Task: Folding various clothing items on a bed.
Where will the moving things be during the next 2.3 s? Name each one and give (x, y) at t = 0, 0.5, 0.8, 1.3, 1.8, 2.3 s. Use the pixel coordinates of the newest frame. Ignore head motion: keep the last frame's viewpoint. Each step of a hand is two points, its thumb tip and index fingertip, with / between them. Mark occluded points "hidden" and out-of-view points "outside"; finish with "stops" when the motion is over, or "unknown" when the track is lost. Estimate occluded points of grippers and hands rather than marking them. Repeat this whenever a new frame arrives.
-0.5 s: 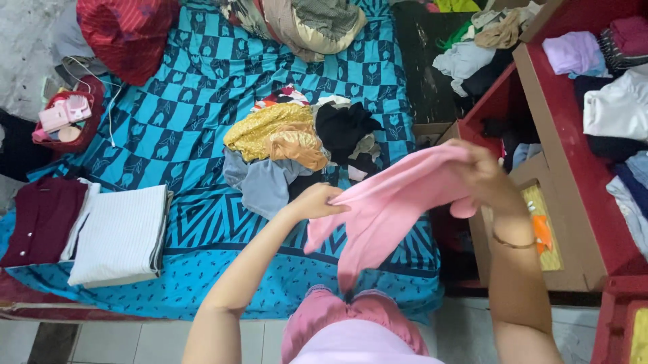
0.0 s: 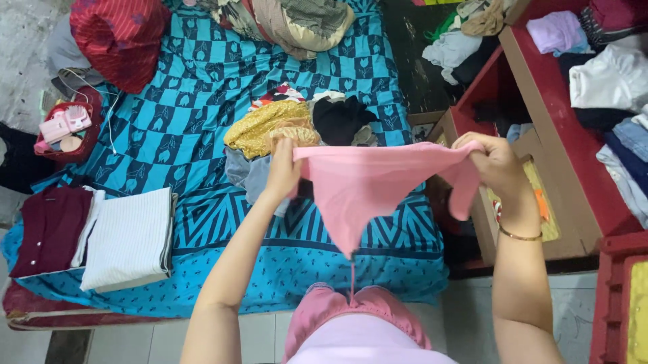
pink shirt: (373, 182) (358, 186) (351, 181) (340, 181) (343, 149) (351, 137)
left hand: (299, 155)/(294, 148) (277, 137)/(269, 132) (278, 137)/(269, 137) (268, 148)/(262, 144) (265, 110)/(257, 108) (272, 119)/(264, 109)
right hand: (467, 152)/(457, 159) (434, 168)/(425, 168) (417, 165)/(415, 162) (437, 144)/(436, 143) (427, 119)/(429, 117) (424, 124)/(428, 117)

